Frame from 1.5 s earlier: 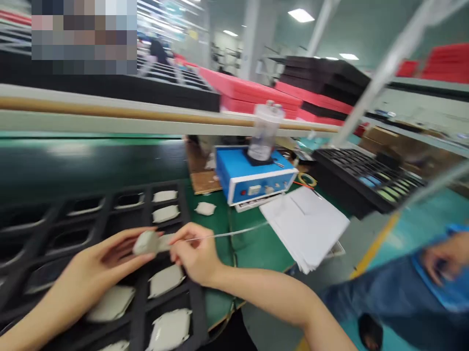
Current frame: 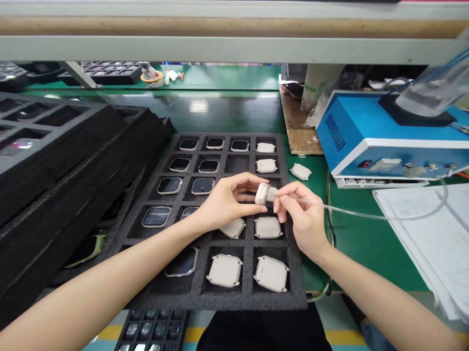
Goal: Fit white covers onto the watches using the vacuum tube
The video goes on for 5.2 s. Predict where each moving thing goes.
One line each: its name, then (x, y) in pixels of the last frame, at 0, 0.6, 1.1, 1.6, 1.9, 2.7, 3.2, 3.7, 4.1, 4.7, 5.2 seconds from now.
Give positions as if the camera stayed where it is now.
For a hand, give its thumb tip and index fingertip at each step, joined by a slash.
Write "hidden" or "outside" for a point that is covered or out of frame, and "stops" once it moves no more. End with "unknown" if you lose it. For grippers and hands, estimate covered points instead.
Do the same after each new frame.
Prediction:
clear vacuum tube: (374, 217) (374, 216) (371, 216) stops

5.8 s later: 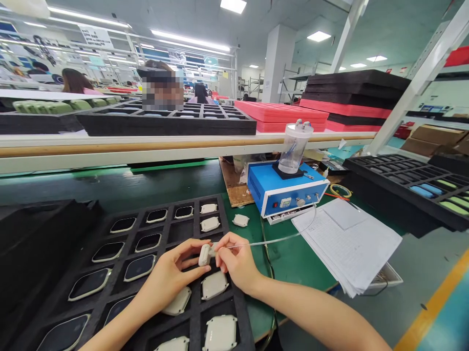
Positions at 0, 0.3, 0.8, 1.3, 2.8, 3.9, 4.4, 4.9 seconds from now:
white smartwatch body: (204, 255) (205, 255) (204, 256) (205, 256) (180, 261) hidden hidden (182, 255)
white smartwatch body: (184, 212) (184, 212) (184, 212) (184, 212) (184, 212) hidden hidden (192, 206)
left hand: (210, 266)/(211, 247) (210, 267)/(211, 247) (211, 266)/(211, 246) (210, 266)/(211, 246) (183, 258)/(189, 256) unknown

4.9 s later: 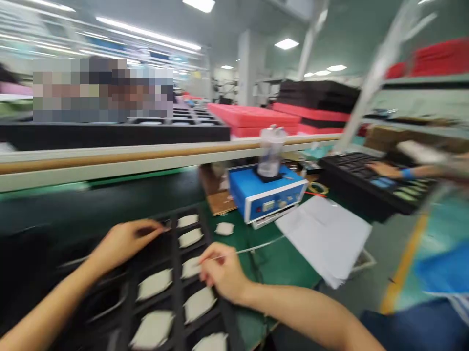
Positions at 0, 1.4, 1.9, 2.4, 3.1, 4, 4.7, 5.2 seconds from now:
white smartwatch body: (164, 226) hidden hidden hidden (154, 283) (175, 283) stops
right hand: (203, 267)/(198, 268) (197, 276)/(196, 278) unknown

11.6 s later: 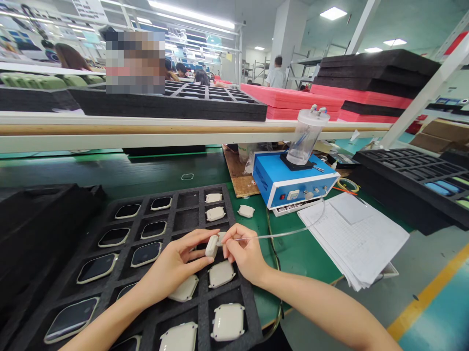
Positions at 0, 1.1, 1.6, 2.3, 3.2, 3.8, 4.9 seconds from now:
white smartwatch body: (213, 247) (212, 246) (211, 247) (212, 247) (212, 247) (192, 227) (187, 225)
clear vacuum tube: (282, 234) (282, 234) (282, 235) (282, 234) (282, 235) (291, 240) (299, 238)
left hand: (213, 257)/(222, 234) (213, 258)/(221, 235) (213, 257)/(222, 234) (213, 257)/(222, 235) (213, 257)/(221, 235) (190, 225)/(200, 217) (168, 207)/(170, 200)
right hand: (227, 243)/(225, 245) (225, 243)/(224, 245) (225, 243)/(225, 245) (225, 243)/(224, 246) (226, 243)/(224, 246) (235, 232)/(235, 235) (230, 240)/(230, 242)

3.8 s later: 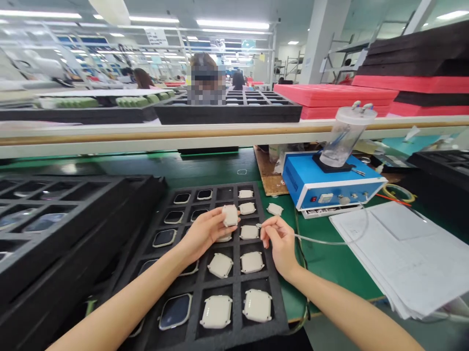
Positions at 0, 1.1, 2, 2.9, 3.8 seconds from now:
white smartwatch body: (204, 194) (205, 195) (231, 222) (244, 235) (245, 235)
clear vacuum tube: (322, 242) (331, 241) (327, 243) (312, 237) (313, 236)
left hand: (228, 213)/(235, 208) (210, 197)/(211, 191) (235, 230)/(234, 213) (247, 251)/(248, 230) (247, 245)/(250, 229)
right hand: (266, 225)/(266, 228) (261, 231)/(261, 234) (260, 238)/(259, 241) (258, 235)/(256, 239) (257, 236)/(256, 237)

